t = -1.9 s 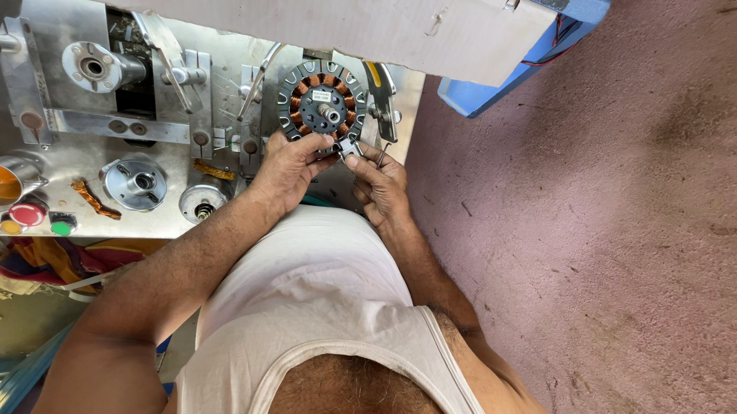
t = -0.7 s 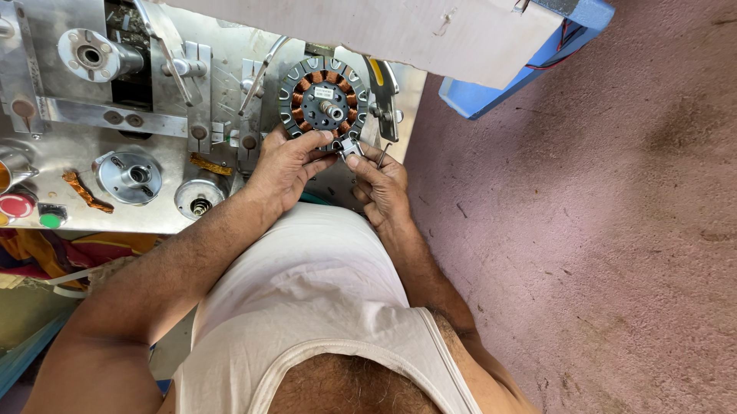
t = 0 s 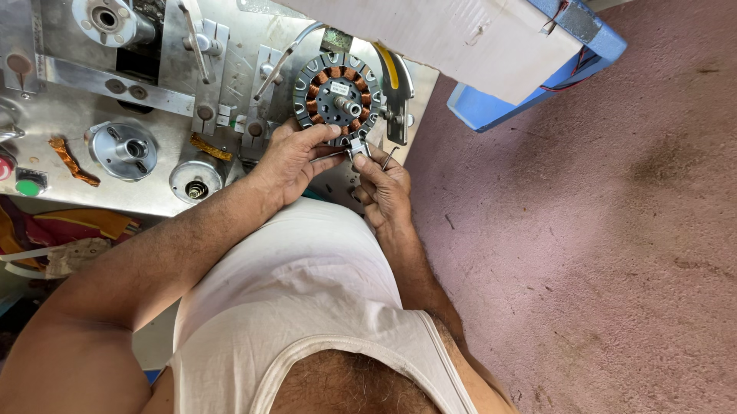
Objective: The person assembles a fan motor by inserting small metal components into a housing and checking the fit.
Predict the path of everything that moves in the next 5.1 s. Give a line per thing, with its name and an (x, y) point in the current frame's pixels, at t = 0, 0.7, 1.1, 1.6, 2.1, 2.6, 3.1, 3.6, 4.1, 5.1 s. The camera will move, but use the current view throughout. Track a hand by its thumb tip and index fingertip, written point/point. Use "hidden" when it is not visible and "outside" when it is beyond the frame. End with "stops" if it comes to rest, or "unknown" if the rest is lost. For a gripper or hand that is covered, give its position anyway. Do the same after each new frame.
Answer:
small steel block: (357, 147) (357, 145) (357, 147) (354, 162) (216, 223) (145, 248) (90, 240) (134, 242) (181, 223) (15, 240)
silver hex key: (389, 156) (390, 156) (390, 156) (384, 167) (245, 215) (167, 250) (200, 226) hidden hidden (201, 235)
left hand: (333, 130)/(333, 117) (332, 131)/(334, 119) (333, 131)/(336, 121) (318, 146)/(315, 141) (205, 251)/(208, 204) (134, 283)/(130, 238) (93, 261)/(86, 225) (131, 261)/(128, 227) (91, 217)/(101, 199) outside/(20, 209)
right hand: (360, 159)/(359, 148) (360, 158)/(359, 150) (359, 159)/(359, 151) (356, 174)/(355, 161) (237, 231)/(233, 201) (177, 254)/(170, 232) (226, 233)/(231, 222) (143, 261)/(136, 226) (180, 243)/(191, 214) (161, 191)/(153, 182)

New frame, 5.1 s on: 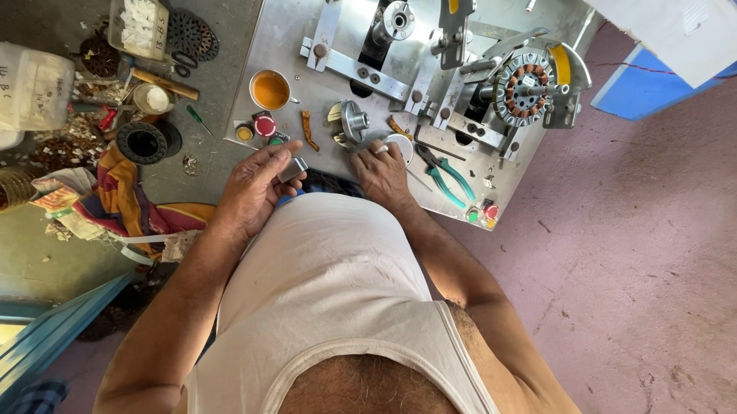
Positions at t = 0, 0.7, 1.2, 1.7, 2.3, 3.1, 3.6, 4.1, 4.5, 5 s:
small steel block: (291, 170) (301, 161) (299, 153) (339, 151) (358, 157) (365, 161) (365, 162) hidden hidden hidden
round flanged metal housing: (349, 121) (349, 121) (356, 123) (386, 136) (397, 152) (390, 160) (388, 161) (383, 160) (368, 170) (363, 179)
left hand: (283, 153)/(298, 149) (291, 146)/(297, 146) (296, 149)/(303, 136) (326, 158)/(333, 135) (361, 173)/(359, 141) (365, 178)/(359, 138) (366, 178)/(360, 138) (356, 173)/(366, 139) (351, 184)/(361, 147) (340, 188)/(361, 147)
right hand: (358, 164)/(354, 156) (362, 148)/(379, 137) (348, 143)/(372, 129) (385, 159)/(397, 139) (395, 180)/(408, 156) (383, 191)/(401, 165) (381, 195)/(402, 164) (410, 181)/(408, 158) (439, 181)/(439, 167) (413, 183)/(421, 182)

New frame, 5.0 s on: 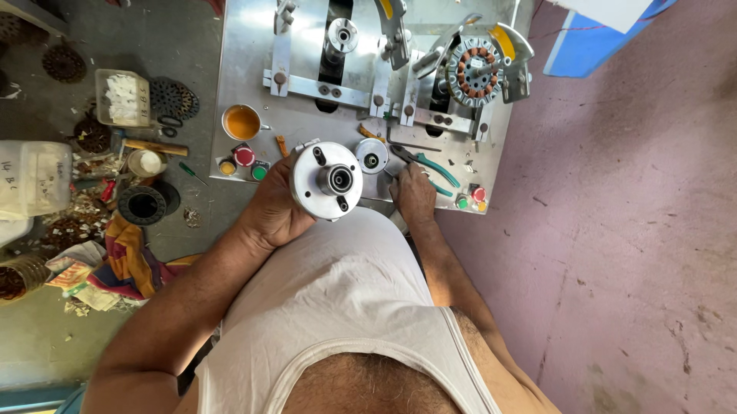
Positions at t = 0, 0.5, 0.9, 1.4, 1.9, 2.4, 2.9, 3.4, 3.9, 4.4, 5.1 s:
round flanged metal housing: (327, 179) (330, 179) (333, 183) (332, 187) (333, 187) (333, 186) (333, 185) (333, 188) (335, 189) (339, 182) (374, 184)
silver hex key: (390, 176) (433, 165) (401, 177) (387, 197) (393, 180) (386, 197) (404, 197) (372, 185) (376, 189) (378, 183) (407, 193)
left hand: (308, 192)/(322, 152) (309, 192)/(323, 154) (313, 192)/(326, 163) (310, 199)/(326, 168) (312, 197)/(324, 172) (313, 196)/(325, 171) (312, 192)/(326, 168) (314, 193)/(329, 167) (315, 194)/(336, 169) (316, 195)/(330, 153) (370, 206)/(367, 164)
right hand: (393, 182)/(400, 179) (433, 174)/(439, 157) (390, 190)/(397, 172) (366, 202)/(378, 188) (360, 206)/(372, 183) (359, 206)/(371, 191) (354, 208)/(364, 190) (384, 186)/(374, 170) (385, 182)/(377, 173) (390, 181)/(378, 172) (408, 187)/(392, 161)

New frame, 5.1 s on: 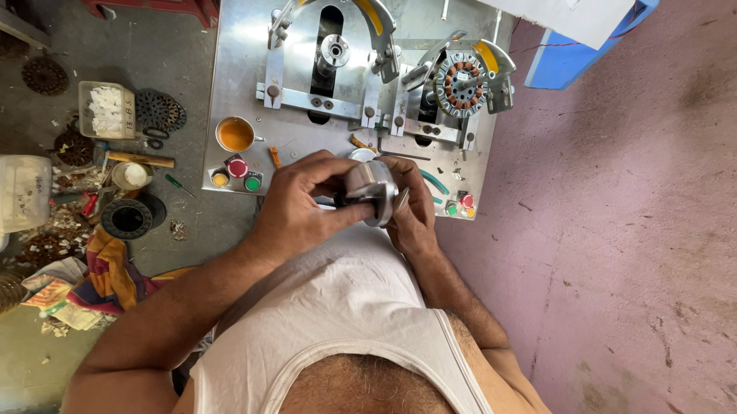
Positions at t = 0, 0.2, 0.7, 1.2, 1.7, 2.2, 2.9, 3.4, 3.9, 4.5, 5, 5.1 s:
small steel block: hidden (386, 188) (407, 189) (408, 187) (408, 188) hidden hidden hidden hidden (373, 177) (354, 173) (352, 170)
round flanged metal housing: (371, 191) (386, 190) (404, 189) (406, 187) (406, 187) (369, 188) (355, 185) (340, 181) (347, 179) (368, 170) (347, 163) (345, 163)
silver hex key: (402, 199) (396, 150) (398, 145) (405, 142) (409, 145) (383, 153) (389, 176) (372, 183) (379, 190) stops
left hand: (368, 212)/(364, 171) (383, 207)/(388, 163) (399, 209)/(426, 146) (404, 207)/(424, 146) (403, 207)/(418, 151) (382, 217)/(380, 159) (338, 175)/(352, 158) (362, 190)/(342, 157) (350, 166)/(336, 164) (347, 151)/(350, 166) (335, 174)/(346, 184) (334, 175)/(346, 186)
right hand: (403, 193)/(387, 168) (371, 191)/(392, 165) (412, 181)/(389, 173) (413, 178)/(392, 168) (413, 178)/(401, 162) (390, 176)/(379, 180) (400, 186)/(394, 171) (384, 184)/(382, 179) (383, 188)/(382, 179) (382, 185)/(371, 164) (369, 153)/(356, 143) (364, 149)/(351, 142)

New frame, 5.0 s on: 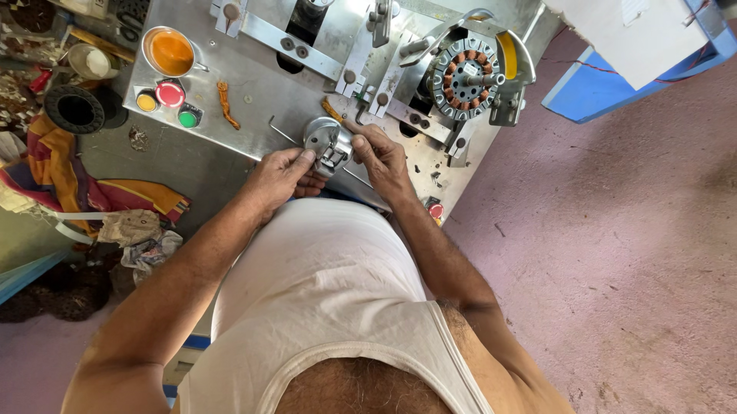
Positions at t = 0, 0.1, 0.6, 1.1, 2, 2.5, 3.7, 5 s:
small steel block: (332, 159) (331, 154) (328, 149) (332, 150) (351, 148) stops
round flanged metal housing: (327, 145) (326, 144) (324, 142) (328, 145) (355, 145) (348, 146) stops
silver hex key: (358, 178) (358, 178) (358, 178) (358, 178) (358, 178) (358, 178) hidden (377, 150)
left hand: (311, 153)/(322, 166) (311, 153)/(322, 168) (310, 155)/(323, 167) (313, 152)/(322, 167) (352, 186)/(368, 121) (346, 183)/(367, 124) (345, 183)/(361, 127) (344, 180)/(360, 124)
right hand: (355, 141)/(345, 125) (350, 135)/(340, 122) (334, 145)/(333, 114) (326, 183)/(337, 114) (442, 192)/(448, 185) (449, 186)/(454, 187) (358, 152)/(359, 149) (374, 155)/(381, 148)

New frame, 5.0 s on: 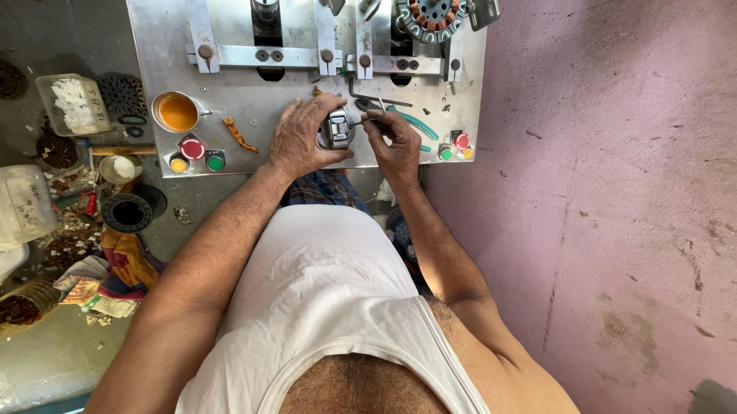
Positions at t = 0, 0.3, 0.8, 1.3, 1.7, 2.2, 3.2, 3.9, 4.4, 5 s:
small steel block: (339, 129) (339, 129) (339, 129) (338, 128) (338, 129) (337, 125) (325, 130) (302, 133) hidden hidden
round flanged metal housing: (335, 129) (335, 129) (336, 129) (334, 128) (335, 129) (333, 124) (323, 129) (297, 133) hidden hidden
silver hex key: (371, 118) (365, 128) (365, 129) (366, 123) (366, 126) (364, 112) (438, 119) (367, 122) hidden hidden
left hand: (352, 160)/(342, 102) (353, 159)/(343, 102) (352, 160)/(343, 102) (350, 159)/(342, 101) (350, 158)/(342, 100) (349, 160)/(341, 100) (339, 163)/(324, 99) (277, 158)/(270, 148) (238, 174)/(233, 165) (217, 181)/(211, 172)
right hand: (367, 124)/(370, 114) (354, 130)/(359, 122) (347, 127)/(353, 119) (347, 130)/(353, 119) (349, 127)/(356, 121) (345, 128)/(354, 118) (425, 110)/(423, 103) (353, 119)/(348, 111) (276, 129)/(278, 128) (288, 123)/(291, 127)

